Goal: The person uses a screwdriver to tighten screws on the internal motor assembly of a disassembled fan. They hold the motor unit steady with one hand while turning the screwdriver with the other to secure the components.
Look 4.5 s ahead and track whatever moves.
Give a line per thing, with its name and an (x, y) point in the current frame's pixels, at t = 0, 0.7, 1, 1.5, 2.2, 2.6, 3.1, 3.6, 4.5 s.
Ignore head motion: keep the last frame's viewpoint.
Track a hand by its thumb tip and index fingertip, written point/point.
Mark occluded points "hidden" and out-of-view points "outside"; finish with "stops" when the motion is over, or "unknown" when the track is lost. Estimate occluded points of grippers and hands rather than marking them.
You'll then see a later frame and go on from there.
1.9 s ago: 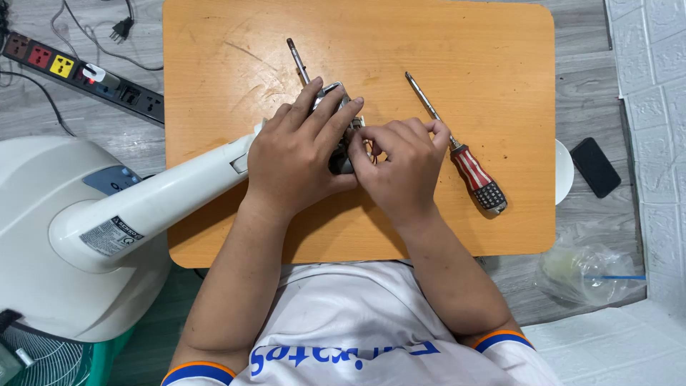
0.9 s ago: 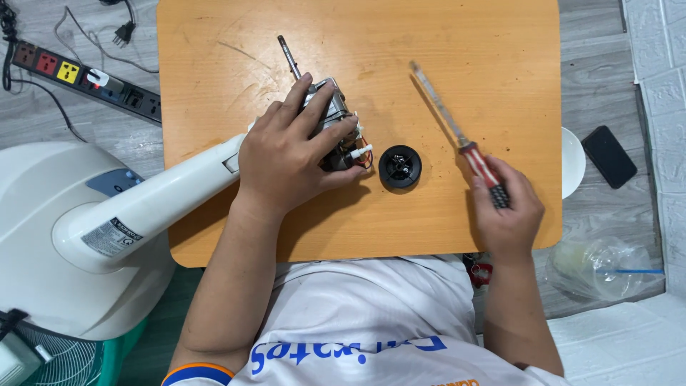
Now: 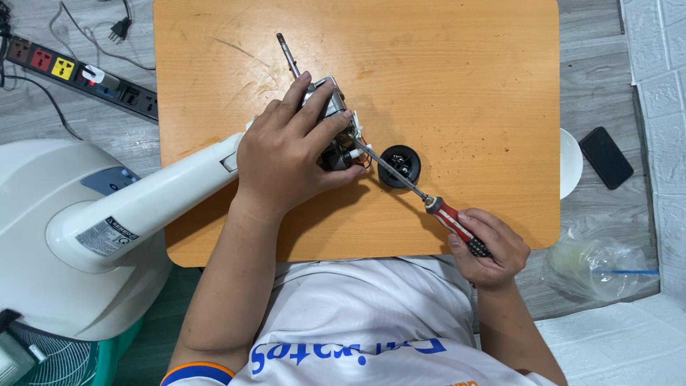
screwdriver with red and white flag-pattern handle: (424, 197) (422, 195) (423, 195) (419, 195) (393, 215) (382, 219) (384, 217) (427, 214) (409, 207)
left hand: (361, 157)/(345, 113) (360, 155)/(343, 115) (359, 153)/(344, 114) (359, 153)/(341, 113) (357, 153)/(343, 109) (354, 144)/(338, 111) (356, 155)/(330, 129) (358, 159)/(344, 104) (358, 153)/(338, 116)
right hand: (450, 231)/(465, 217) (445, 230)/(460, 215) (448, 230)/(462, 216) (445, 230)/(458, 216) (438, 257)/(408, 235) (411, 292)/(402, 241) (425, 266)/(408, 235) (467, 269)/(460, 243) (452, 259)/(445, 235)

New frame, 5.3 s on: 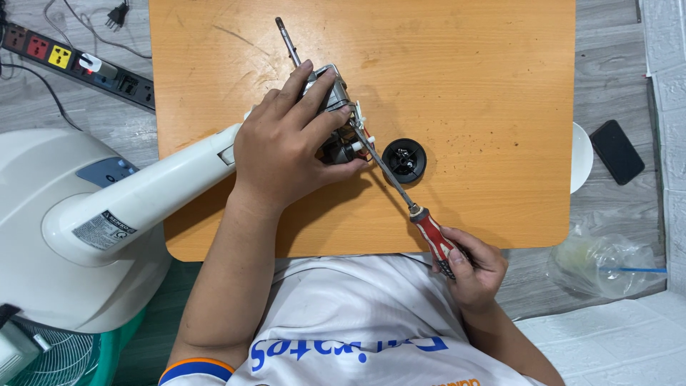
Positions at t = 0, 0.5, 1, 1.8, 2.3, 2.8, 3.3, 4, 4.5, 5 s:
screwdriver with red and white flag-pattern handle: (411, 204) (410, 204) (411, 204) (413, 202) (414, 201) (407, 208) (398, 210) (432, 209) (459, 127) (436, 128)
left hand: (362, 152)/(343, 109) (363, 151)/(343, 110) (364, 152)/(343, 109) (363, 149)/(343, 109) (365, 148)/(343, 108) (365, 153)/(343, 111) (360, 152)/(342, 114) (359, 151)/(343, 114) (354, 161)/(347, 99) (354, 160)/(354, 79)
right hand: (451, 254)/(446, 230) (452, 256)/(447, 232) (451, 254)/(447, 232) (458, 251)/(449, 229) (463, 248)/(452, 227) (452, 254)/(422, 224) (464, 261)/(435, 222) (479, 266)/(460, 231) (480, 175)/(495, 156) (345, 125)/(357, 118)

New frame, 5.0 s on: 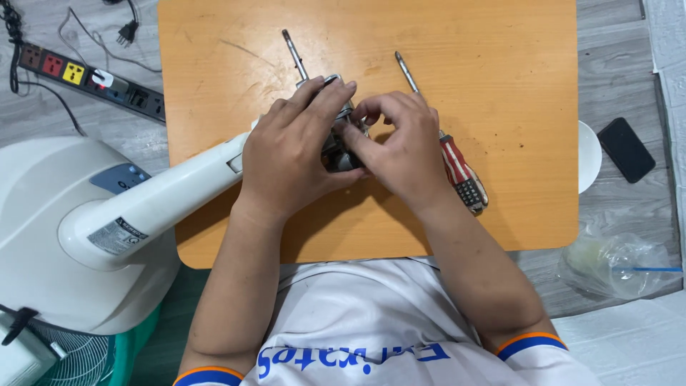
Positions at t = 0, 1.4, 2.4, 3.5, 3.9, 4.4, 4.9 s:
left hand: (353, 164)/(351, 86) (350, 157)/(348, 82) (364, 156)/(352, 87) (379, 158)/(353, 89) stops
right hand: (344, 131)/(356, 123) (346, 137)/(357, 136) (352, 132)/(356, 121) (361, 125)/(360, 132) (355, 133)/(357, 127) (367, 123)/(369, 139) (357, 133)/(357, 134)

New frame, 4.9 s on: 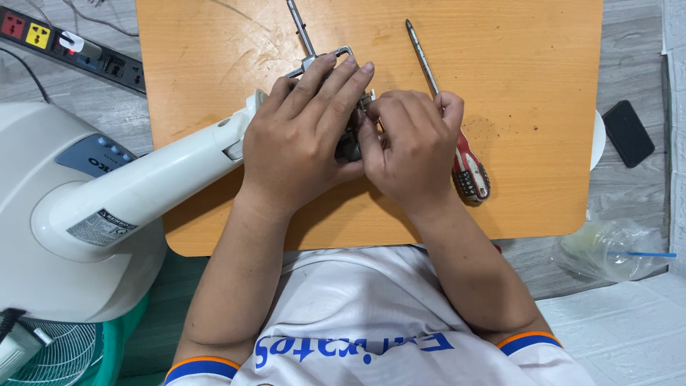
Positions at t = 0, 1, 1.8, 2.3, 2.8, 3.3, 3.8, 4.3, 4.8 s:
screwdriver with red and white flag-pattern handle: (446, 113) (446, 113) (446, 113) (446, 113) (438, 138) (451, 182) (431, 191) stops
left hand: (390, 145)/(366, 66) (364, 148)/(359, 49) (361, 164)/(344, 94) (360, 172)/(344, 111) (364, 150)/(367, 113) (365, 141)/(374, 90) (364, 141)/(366, 97) (366, 144)/(365, 103) (366, 142)/(370, 104)
right hand: (368, 115)/(368, 116) (373, 103)/(375, 114) (361, 137)/(367, 125) (375, 142)/(379, 133) (455, 192)/(473, 162) (484, 220)/(487, 195) (463, 229)/(472, 203) (464, 223)/(469, 200) (468, 223)/(473, 200)

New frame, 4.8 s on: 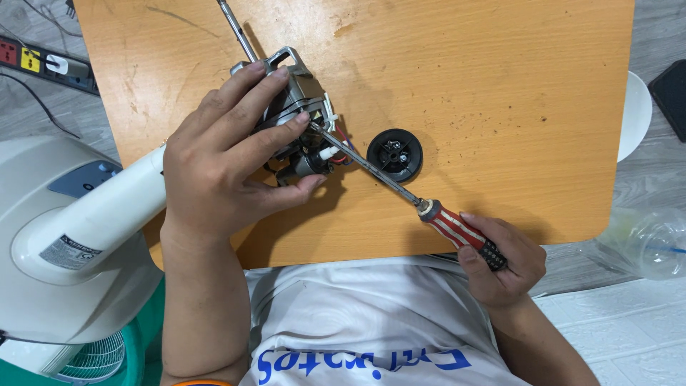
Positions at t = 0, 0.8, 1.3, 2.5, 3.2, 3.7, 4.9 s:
screwdriver with red and white flag-pattern handle: (416, 202) (423, 192) (389, 221) (394, 209) (385, 205) (389, 197) (398, 194)
left hand: (317, 161)/(304, 120) (313, 159)/(308, 113) (314, 154)/(308, 109) (313, 150)/(305, 97) (314, 151)/(299, 86) (310, 150)/(296, 84) (323, 158)/(307, 71)
right hand: (460, 245)/(469, 214) (465, 237)/(477, 211) (402, 308)/(416, 241) (418, 282)/(441, 239) (422, 261)/(410, 226) (414, 264)/(414, 225) (444, 246)/(423, 220)

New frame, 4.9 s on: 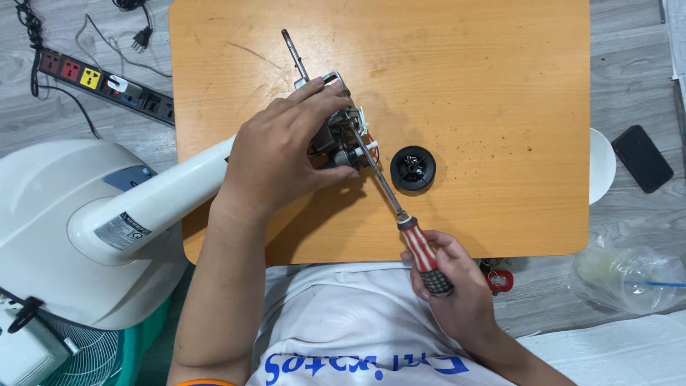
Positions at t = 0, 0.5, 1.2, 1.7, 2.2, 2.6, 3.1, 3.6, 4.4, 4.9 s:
left hand: (345, 170)/(345, 101) (345, 173)/(347, 102) (342, 170)/(345, 99) (342, 168)/(345, 101) (342, 167)/(346, 102) (342, 168)/(343, 100) (348, 161)/(338, 99) (403, 248)/(404, 205) (403, 227)/(389, 227) (373, 163)/(297, 90)
right hand: (439, 255)/(421, 234) (432, 247)/(411, 233) (408, 266)/(417, 219) (411, 262)/(398, 216) (426, 238)/(400, 215) (411, 236)/(388, 216) (427, 218)/(397, 216) (424, 216)/(392, 212) (430, 307)/(449, 259) (431, 295)/(439, 254)

